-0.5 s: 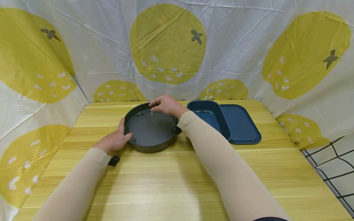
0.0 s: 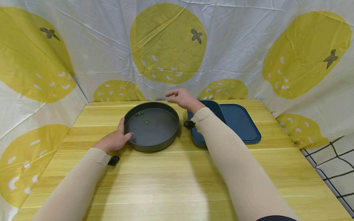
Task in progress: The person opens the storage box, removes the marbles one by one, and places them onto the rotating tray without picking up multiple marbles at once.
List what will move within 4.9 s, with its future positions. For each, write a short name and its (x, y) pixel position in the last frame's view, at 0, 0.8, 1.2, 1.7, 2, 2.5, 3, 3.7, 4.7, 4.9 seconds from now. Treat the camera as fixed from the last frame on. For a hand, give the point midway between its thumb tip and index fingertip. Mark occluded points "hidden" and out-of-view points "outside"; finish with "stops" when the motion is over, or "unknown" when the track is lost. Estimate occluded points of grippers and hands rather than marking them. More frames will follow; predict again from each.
amber glass marble: hidden hidden hidden hidden hidden hidden (192, 106) (184, 100) (162, 104) (157, 105)
right hand: (170, 98) (196, 111) (197, 113) (195, 116) (194, 117) (194, 115) (194, 107) (185, 99) (164, 103) (160, 104)

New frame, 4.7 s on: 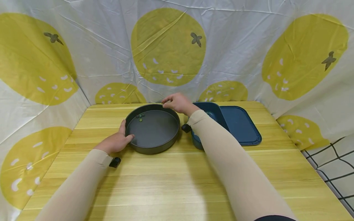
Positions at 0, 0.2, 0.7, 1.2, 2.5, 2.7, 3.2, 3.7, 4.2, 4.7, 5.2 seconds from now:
amber glass marble: (163, 104) (157, 106) (150, 110) (140, 121) stops
right hand: (165, 105) (161, 106) (153, 110) (153, 110) (199, 113) (200, 114) (200, 116) (200, 116) (200, 116) (200, 116) (198, 108)

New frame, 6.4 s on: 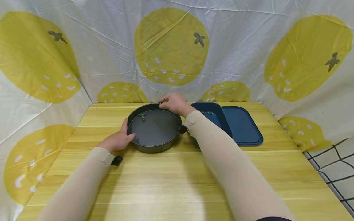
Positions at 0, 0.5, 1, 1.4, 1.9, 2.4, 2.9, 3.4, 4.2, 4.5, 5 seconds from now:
amber glass marble: (160, 104) (152, 108) (151, 109) (148, 123) stops
right hand: (162, 105) (154, 109) (153, 110) (167, 101) (200, 100) (206, 107) (208, 102) (217, 97) (229, 107) (227, 117) (225, 122)

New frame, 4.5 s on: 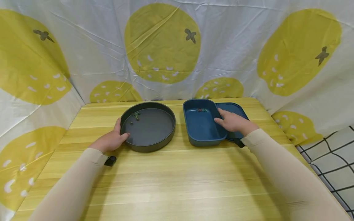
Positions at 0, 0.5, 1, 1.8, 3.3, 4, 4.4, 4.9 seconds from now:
left hand: (127, 125) (128, 125) (137, 116) (191, 103) (212, 114) stops
right hand: (220, 114) (219, 119) (219, 119) (218, 120) stops

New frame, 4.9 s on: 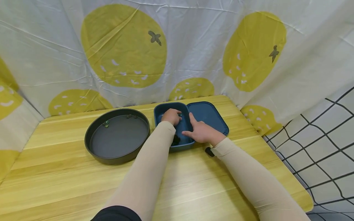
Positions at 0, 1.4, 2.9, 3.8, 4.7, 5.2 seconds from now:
green glass marble: (180, 118) (183, 120) (127, 116) (138, 121) stops
left hand: (185, 116) (188, 120) (131, 115) (128, 117) (170, 109) (176, 110)

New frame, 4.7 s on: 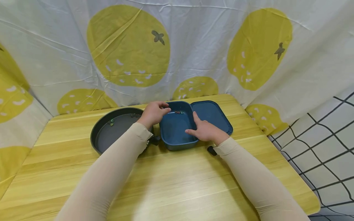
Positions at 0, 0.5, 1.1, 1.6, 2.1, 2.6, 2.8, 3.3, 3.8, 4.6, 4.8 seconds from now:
clear whitish glass marble: hidden hidden hidden (185, 115) (186, 117) (186, 115) (185, 108) (169, 100) (144, 106) (130, 117) (130, 118)
left hand: (173, 108) (179, 109) (187, 110) (188, 116) (191, 118) (190, 115) (188, 109) (172, 100) (149, 108) (134, 118) (133, 119)

